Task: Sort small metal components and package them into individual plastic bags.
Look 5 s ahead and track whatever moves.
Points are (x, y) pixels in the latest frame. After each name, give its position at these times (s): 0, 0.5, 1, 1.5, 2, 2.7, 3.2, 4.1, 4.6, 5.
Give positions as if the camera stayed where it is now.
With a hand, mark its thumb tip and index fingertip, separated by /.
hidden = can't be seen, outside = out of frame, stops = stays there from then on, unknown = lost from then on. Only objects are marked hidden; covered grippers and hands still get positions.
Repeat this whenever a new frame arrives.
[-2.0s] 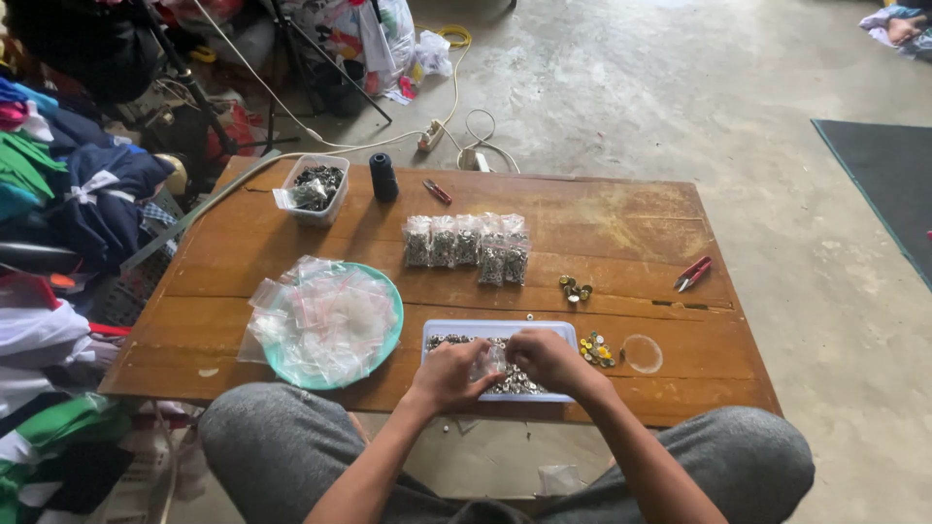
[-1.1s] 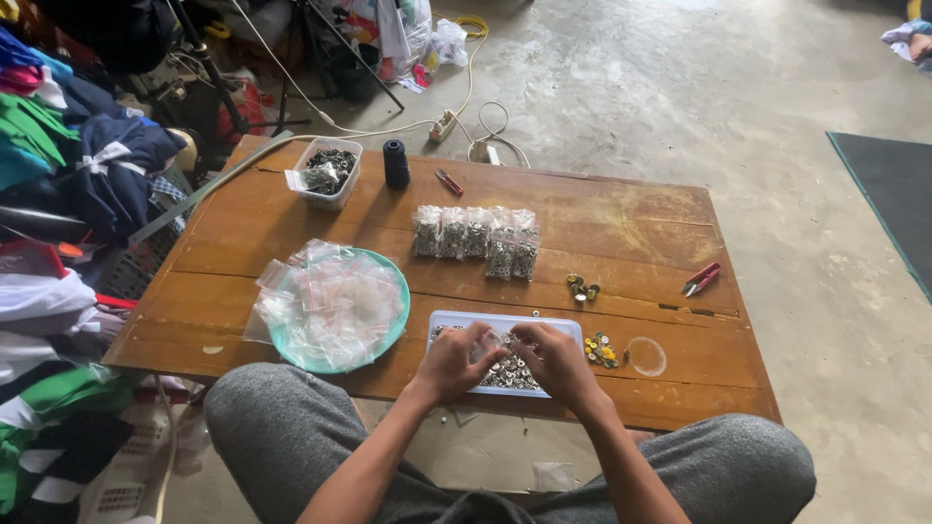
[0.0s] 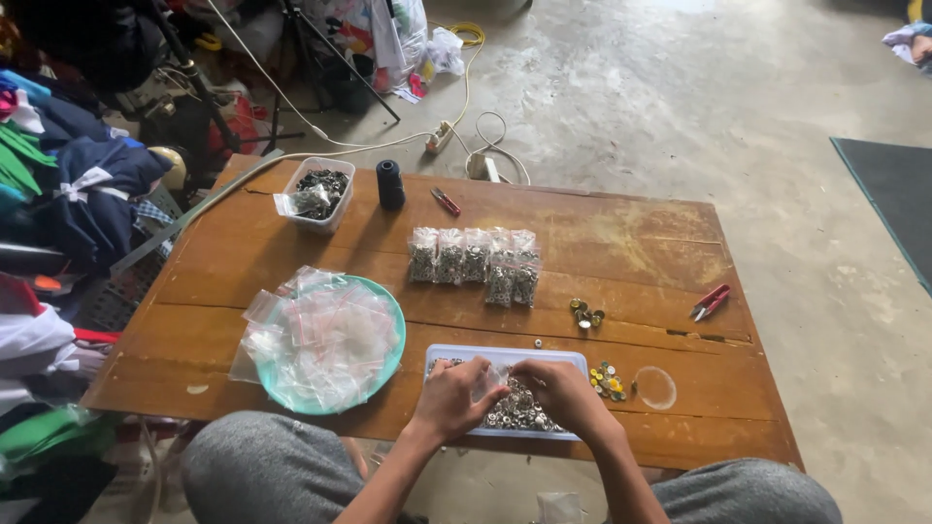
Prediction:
left hand: (511, 391)/(489, 378) (514, 409)/(497, 391) (513, 405)/(500, 384) (514, 402)/(503, 378) (507, 378)/(488, 362) (503, 365)/(491, 355) (502, 378)/(490, 362) (492, 368)/(492, 360) (503, 380)/(496, 363) (513, 396)/(501, 363)
right hand: (516, 380)/(513, 377) (513, 390)/(509, 379) (512, 389)/(511, 381) (519, 383)/(514, 373) (507, 421)/(502, 396) (505, 382)/(503, 380) (511, 397)/(514, 394) (525, 398)/(530, 406) (526, 394)/(518, 397) (522, 388)/(525, 390)

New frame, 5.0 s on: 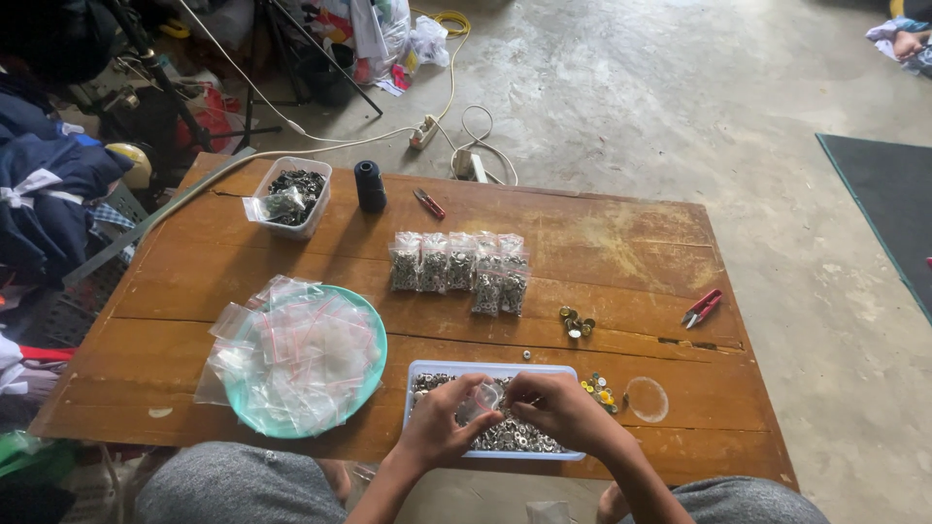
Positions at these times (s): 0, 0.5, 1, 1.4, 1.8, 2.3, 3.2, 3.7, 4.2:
right hand: (510, 408)/(513, 411) (508, 409)/(499, 396) (522, 404)/(521, 403) (495, 422)/(512, 420) (510, 409)/(518, 412) (504, 405)/(500, 395) (503, 408)/(505, 401) (494, 413)/(489, 400) (486, 414)/(492, 408)

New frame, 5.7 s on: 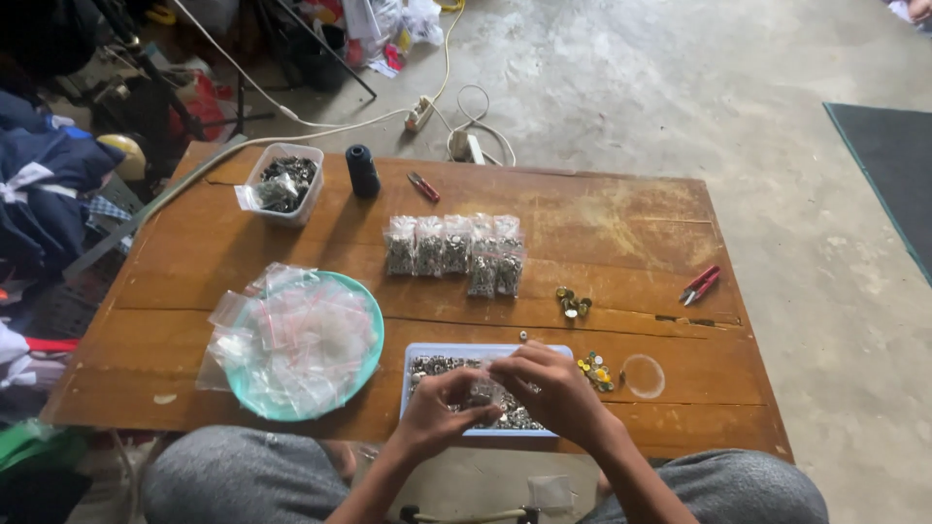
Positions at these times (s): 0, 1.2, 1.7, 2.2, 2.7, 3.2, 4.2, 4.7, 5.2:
small clear plastic zip bag: (479, 393) (456, 366) (466, 381) (481, 388) (483, 380) (483, 385) (466, 365) stops
left hand: (501, 414)/(497, 386) (478, 368)/(473, 360) (489, 390)/(480, 379) (504, 400)/(493, 388) (502, 393)/(493, 382) (504, 394)/(499, 380) (488, 369)/(483, 358) (490, 378)/(472, 355) (491, 377)/(479, 359)
right hand: (493, 379)/(491, 373) (496, 420)/(490, 381) (500, 382)/(499, 385) (499, 377)/(499, 367) (505, 378)/(504, 372) (506, 377)/(501, 370) (515, 399)/(524, 385) (506, 393)/(520, 396) (516, 387)/(522, 385)

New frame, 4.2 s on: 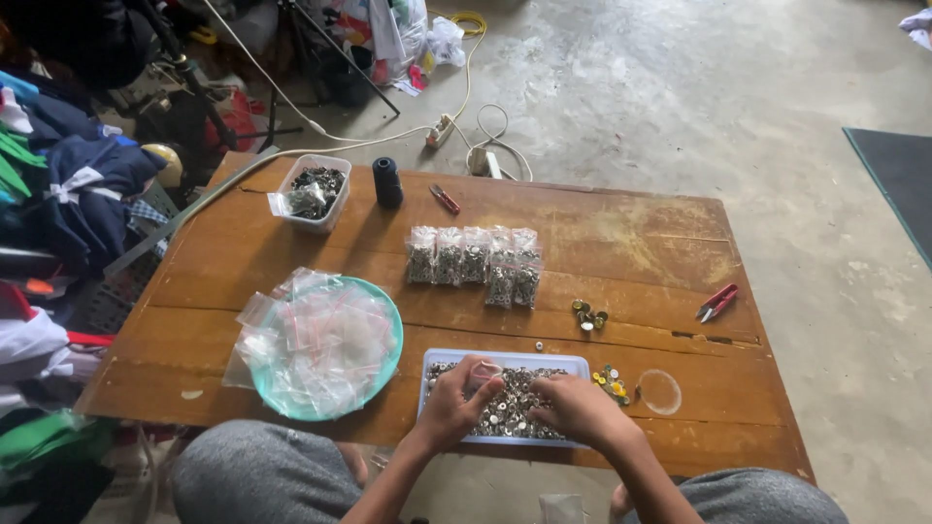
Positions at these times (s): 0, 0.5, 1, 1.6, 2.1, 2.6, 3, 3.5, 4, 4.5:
small clear plastic zip bag: (482, 378) (479, 382) (481, 383) (478, 384) (479, 382) (480, 385) (483, 394) (491, 405) (494, 403) (496, 412)
left hand: (503, 384)/(499, 372) (505, 392)/(487, 370) (506, 392)/(494, 374) (500, 388)/(492, 377) (498, 383)/(497, 378) (501, 388)/(496, 377) (506, 401)/(499, 387) (512, 415)/(500, 401) (512, 411)/(503, 390) (515, 423)/(502, 402)
right hand: (528, 416)/(537, 402) (519, 409)/(533, 413) (529, 403)/(536, 402) (525, 400)/(519, 405) (499, 413)/(511, 418) (505, 406)/(499, 399) (518, 413)/(512, 409) (509, 394)/(507, 388) (510, 396)/(510, 390) (524, 396)/(523, 388)

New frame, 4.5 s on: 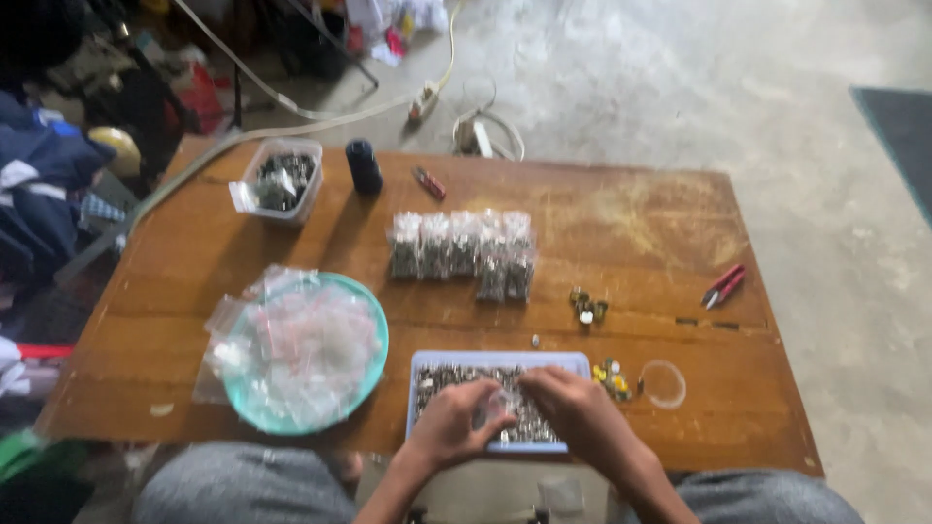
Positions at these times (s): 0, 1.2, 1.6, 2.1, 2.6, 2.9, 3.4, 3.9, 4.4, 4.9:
small clear plastic zip bag: (494, 409) (485, 387) (487, 380) (484, 382) (488, 384) (490, 389) (497, 394) (498, 397) (477, 382) (471, 377)
left hand: (514, 421)/(500, 398) (506, 389)/(499, 383) (505, 386)/(496, 377) (509, 389)/(497, 376) (512, 393)/(502, 380) (512, 401)/(502, 384) (516, 410)/(498, 392) (519, 409)/(502, 393) (499, 386)/(490, 372) (496, 379)/(484, 365)
right hand: (523, 396)/(522, 387) (523, 419)/(505, 398) (532, 410)/(524, 402) (520, 405)/(538, 407) (528, 403)/(537, 415) (526, 402)/(533, 405) (525, 386)/(528, 380) (517, 390)/(513, 382) (523, 376)/(512, 368) (502, 428)/(495, 406)

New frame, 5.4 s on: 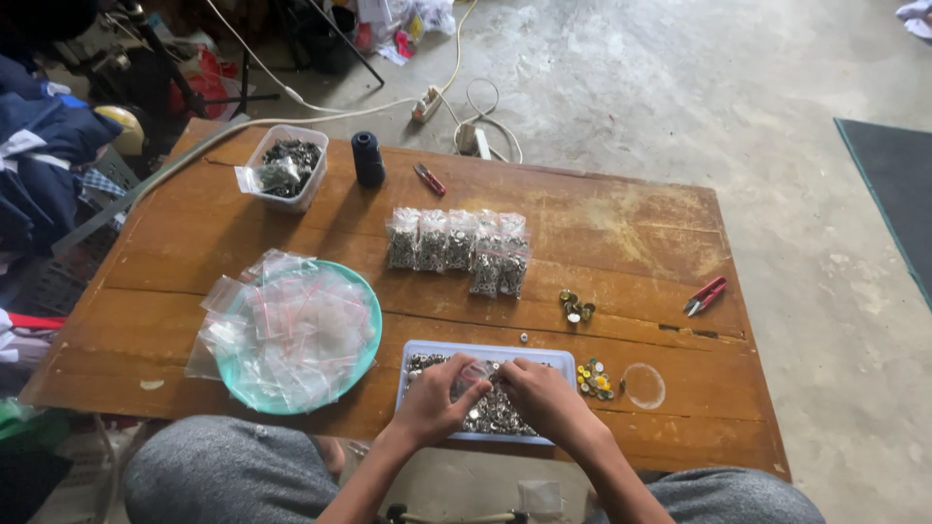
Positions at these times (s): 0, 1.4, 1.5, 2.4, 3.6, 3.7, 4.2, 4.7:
small clear plastic zip bag: (467, 380) (483, 393) (483, 391) (488, 394) (474, 348) (473, 344) (484, 371) (470, 358)
left hand: (488, 386)/(479, 373) (502, 404)/(491, 379) (509, 407)/(493, 385) (507, 398)/(494, 380) (496, 369)/(483, 354) (496, 362)/(483, 348) (509, 379)/(495, 369) (496, 366)/(477, 350)
right hand: (502, 386)/(506, 384) (498, 389)/(494, 377) (498, 389)/(495, 378) (492, 397)/(494, 375) (518, 378)/(513, 344) (501, 390)/(501, 349) (472, 380)/(464, 375) (488, 361)/(495, 361)

